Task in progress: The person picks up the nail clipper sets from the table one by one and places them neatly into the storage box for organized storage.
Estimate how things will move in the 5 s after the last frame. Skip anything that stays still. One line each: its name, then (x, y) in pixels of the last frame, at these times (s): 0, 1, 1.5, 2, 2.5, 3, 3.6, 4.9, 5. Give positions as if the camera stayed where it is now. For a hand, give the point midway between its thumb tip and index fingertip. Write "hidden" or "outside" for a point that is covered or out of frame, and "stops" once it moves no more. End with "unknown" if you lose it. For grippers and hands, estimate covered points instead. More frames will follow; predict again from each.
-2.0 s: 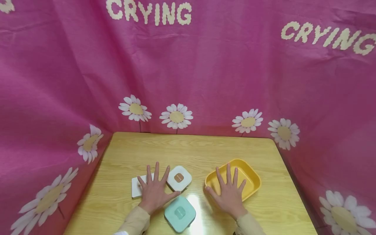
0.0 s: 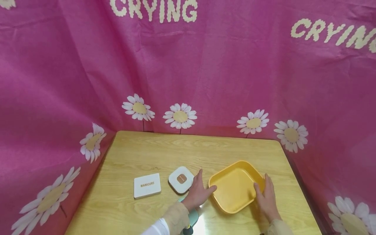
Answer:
yellow plastic storage tray: (237, 187) (237, 187) (237, 186) (237, 186) (236, 183) (234, 179) (232, 174) (221, 162) (221, 160)
left hand: (210, 174) (214, 182) (213, 183) (213, 182) (212, 177) (211, 172) (209, 167) (201, 157) (201, 156)
right hand: (260, 175) (262, 180) (262, 180) (262, 179) (263, 177) (261, 175) (258, 171) (246, 160) (245, 160)

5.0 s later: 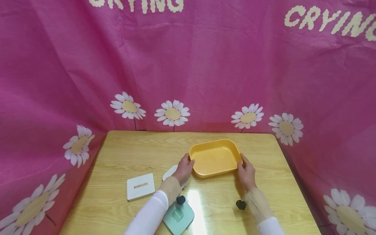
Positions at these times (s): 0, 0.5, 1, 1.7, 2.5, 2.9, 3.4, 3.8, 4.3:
yellow plastic storage tray: (216, 158) (211, 155) (205, 151) (199, 150) (191, 149) (187, 149) (185, 148) stops
left hand: (195, 154) (191, 151) (186, 147) (180, 145) (173, 144) (170, 144) (167, 143) stops
right hand: (241, 156) (236, 153) (229, 150) (224, 149) (216, 147) (213, 147) (211, 146) stops

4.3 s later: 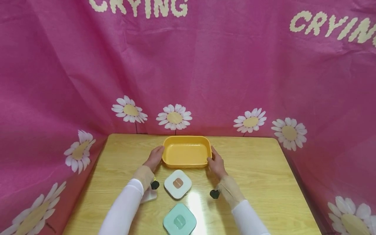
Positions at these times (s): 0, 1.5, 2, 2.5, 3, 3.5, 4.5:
white rectangular manicure case: (142, 193) (142, 193) (143, 192) (143, 192) (145, 190) (148, 181) (154, 173)
left hand: (168, 145) (153, 178) (148, 189) (147, 189) (149, 188) (152, 179) (157, 170)

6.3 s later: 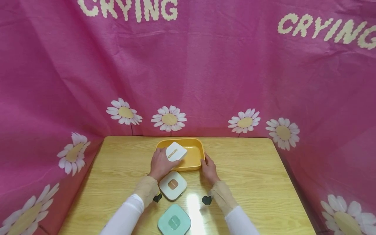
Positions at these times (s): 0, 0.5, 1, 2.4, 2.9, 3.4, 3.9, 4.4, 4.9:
white rectangular manicure case: (173, 154) (181, 150) (182, 153) (192, 155) stops
left hand: (178, 154) (183, 151) (185, 153) (194, 154) (194, 153) (193, 153) (186, 154) (180, 172) (178, 183)

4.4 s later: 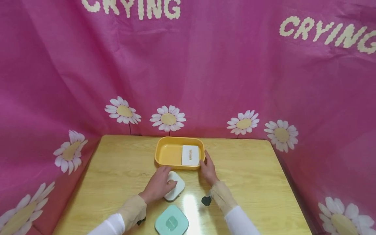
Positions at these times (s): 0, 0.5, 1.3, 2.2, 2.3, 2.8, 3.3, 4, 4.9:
white rounded square case with brown label: (172, 185) (171, 185) (172, 185) (171, 185) (171, 185) (170, 184) (167, 180) (167, 174) (166, 153)
left hand: (178, 172) (177, 184) (175, 182) (175, 183) (174, 183) (172, 181) (170, 177) (171, 170) (171, 151)

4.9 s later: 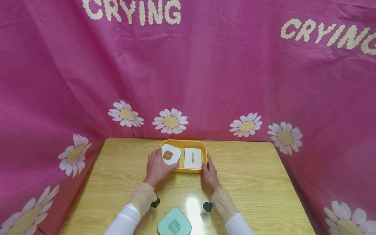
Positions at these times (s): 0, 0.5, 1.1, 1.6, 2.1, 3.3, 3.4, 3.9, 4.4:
left hand: (173, 154) (176, 151) (180, 149) (180, 150) (180, 151) (179, 153) (179, 153) (177, 159) (178, 172)

